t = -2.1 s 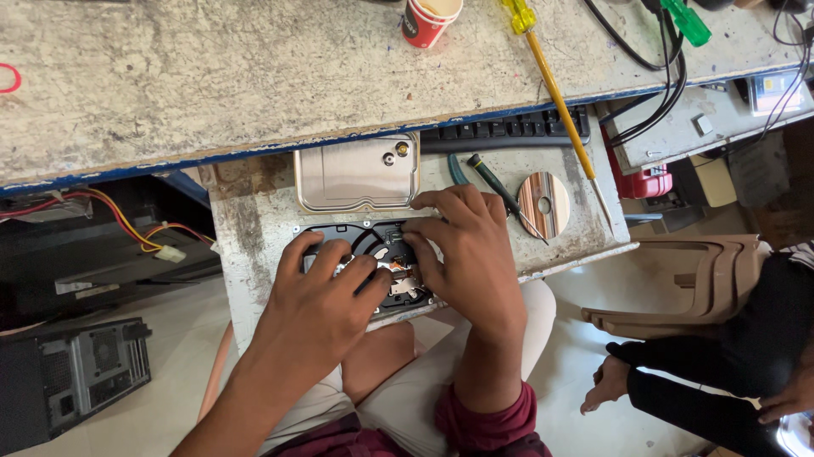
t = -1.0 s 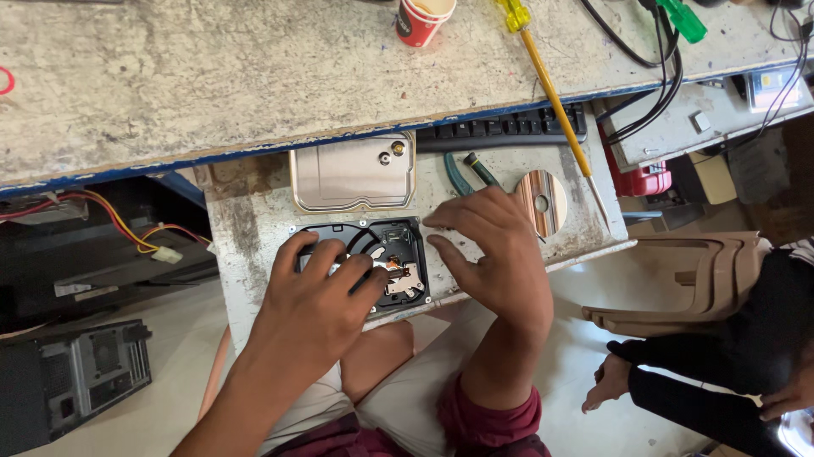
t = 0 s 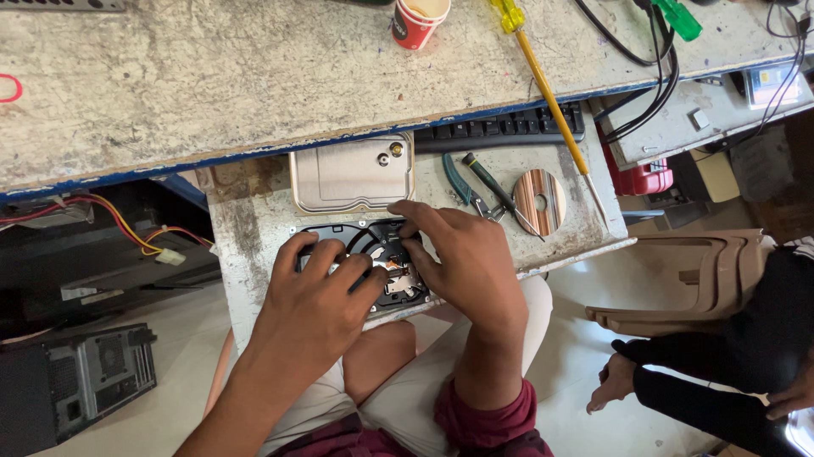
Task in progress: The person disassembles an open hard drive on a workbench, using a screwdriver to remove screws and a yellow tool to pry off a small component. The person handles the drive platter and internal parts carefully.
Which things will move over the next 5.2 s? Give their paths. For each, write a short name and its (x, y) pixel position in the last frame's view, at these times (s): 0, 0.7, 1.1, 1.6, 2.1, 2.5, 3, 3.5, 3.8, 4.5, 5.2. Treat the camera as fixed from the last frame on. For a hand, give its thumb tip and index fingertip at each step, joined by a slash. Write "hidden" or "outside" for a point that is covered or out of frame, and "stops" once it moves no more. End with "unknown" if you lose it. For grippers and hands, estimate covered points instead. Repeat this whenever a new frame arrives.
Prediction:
small black plastic bracket: (394, 234) (392, 232) (393, 233) (412, 231) (448, 215) stops
left hand: (361, 295)/(374, 279) (362, 297)/(376, 278) (363, 295)/(375, 278) (361, 296)/(375, 277) (375, 294)/(380, 279) (387, 242)/(388, 243) (389, 236)/(385, 240) (395, 232)/(395, 217) (396, 222)/(397, 208) (390, 232)/(392, 230) (380, 236)/(383, 232)
right hand: (406, 242)/(396, 207) (404, 234)/(392, 195) (398, 232)/(386, 201) (413, 248)/(415, 222) (419, 284)/(409, 271) (418, 283)/(407, 271) (417, 280)/(409, 268) stops

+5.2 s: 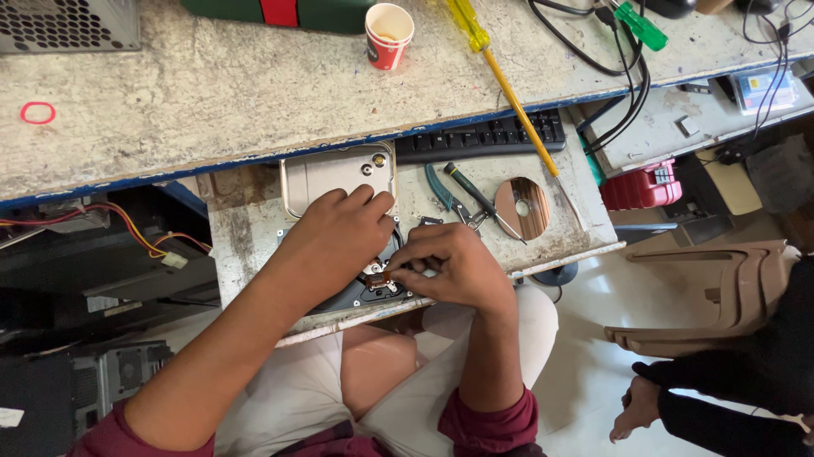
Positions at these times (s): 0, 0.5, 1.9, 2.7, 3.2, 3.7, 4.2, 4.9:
left hand: (366, 242)/(369, 239) (365, 240)/(369, 237) (351, 255)/(369, 252) (345, 248)/(366, 250) (343, 243)/(373, 239) (347, 245)/(374, 245) (345, 237)/(376, 211) (366, 277)/(358, 256)

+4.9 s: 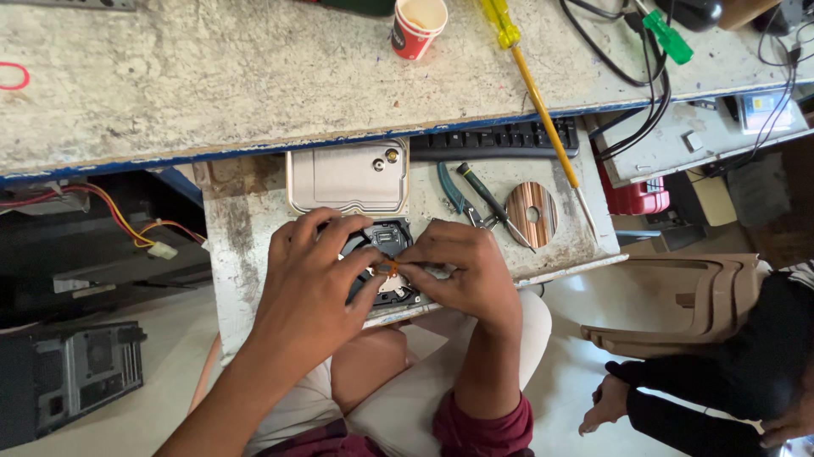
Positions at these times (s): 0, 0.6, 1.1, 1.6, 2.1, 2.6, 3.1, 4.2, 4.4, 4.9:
left hand: (379, 282)/(372, 259) (380, 275)/(372, 251) (374, 263)/(372, 249) (350, 268)/(365, 231) (351, 276)/(358, 264) (354, 276)/(363, 249) (358, 277)/(365, 252) (380, 272)/(374, 230) (381, 273)/(375, 237) (378, 276)/(373, 246)
right hand: (403, 272)/(401, 255) (406, 255)/(405, 241) (402, 252)/(404, 223) (409, 235)/(408, 215) (450, 216)/(437, 208) (446, 217)/(434, 209) (445, 215)/(432, 207) (404, 251)/(408, 240) (405, 259)/(406, 244) (390, 274)/(399, 250)

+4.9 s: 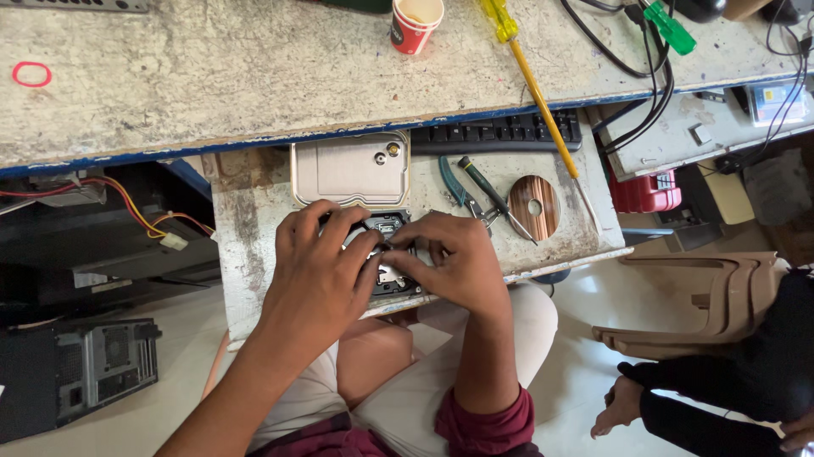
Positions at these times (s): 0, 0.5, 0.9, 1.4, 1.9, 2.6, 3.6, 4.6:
left hand: (376, 265)/(371, 237) (382, 274)/(372, 250) (382, 278)/(370, 256) (383, 278)/(382, 249) (381, 279)/(384, 256) stops
right hand: (389, 264)/(398, 241) (399, 265)/(402, 258) (403, 265)/(401, 258) (404, 266)/(402, 258) (404, 266)/(401, 263) (403, 268)/(403, 259) stops

